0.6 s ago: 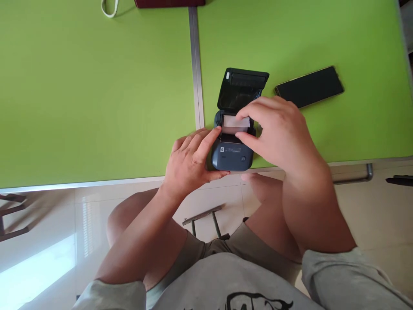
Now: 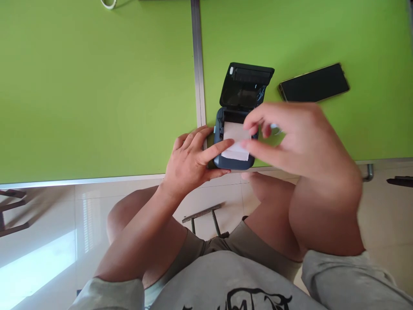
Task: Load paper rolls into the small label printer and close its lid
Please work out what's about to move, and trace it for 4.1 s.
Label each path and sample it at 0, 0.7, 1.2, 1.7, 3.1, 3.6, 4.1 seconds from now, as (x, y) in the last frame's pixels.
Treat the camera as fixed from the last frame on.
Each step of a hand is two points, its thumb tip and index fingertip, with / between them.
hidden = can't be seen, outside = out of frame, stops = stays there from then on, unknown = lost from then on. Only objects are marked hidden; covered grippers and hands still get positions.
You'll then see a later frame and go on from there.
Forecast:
white paper roll: (237, 135) (235, 147) (235, 147) (235, 147) (235, 147) (235, 147) (238, 132)
left hand: (232, 172)/(231, 140) (232, 172)/(229, 134) (234, 171)/(219, 123) (234, 173)/(217, 123) stops
right hand: (245, 132)/(242, 128) (248, 126)/(266, 140) (247, 131)/(261, 141) (238, 148)/(244, 103) (248, 140)/(235, 111) (248, 113)/(240, 113) (245, 121)/(234, 110)

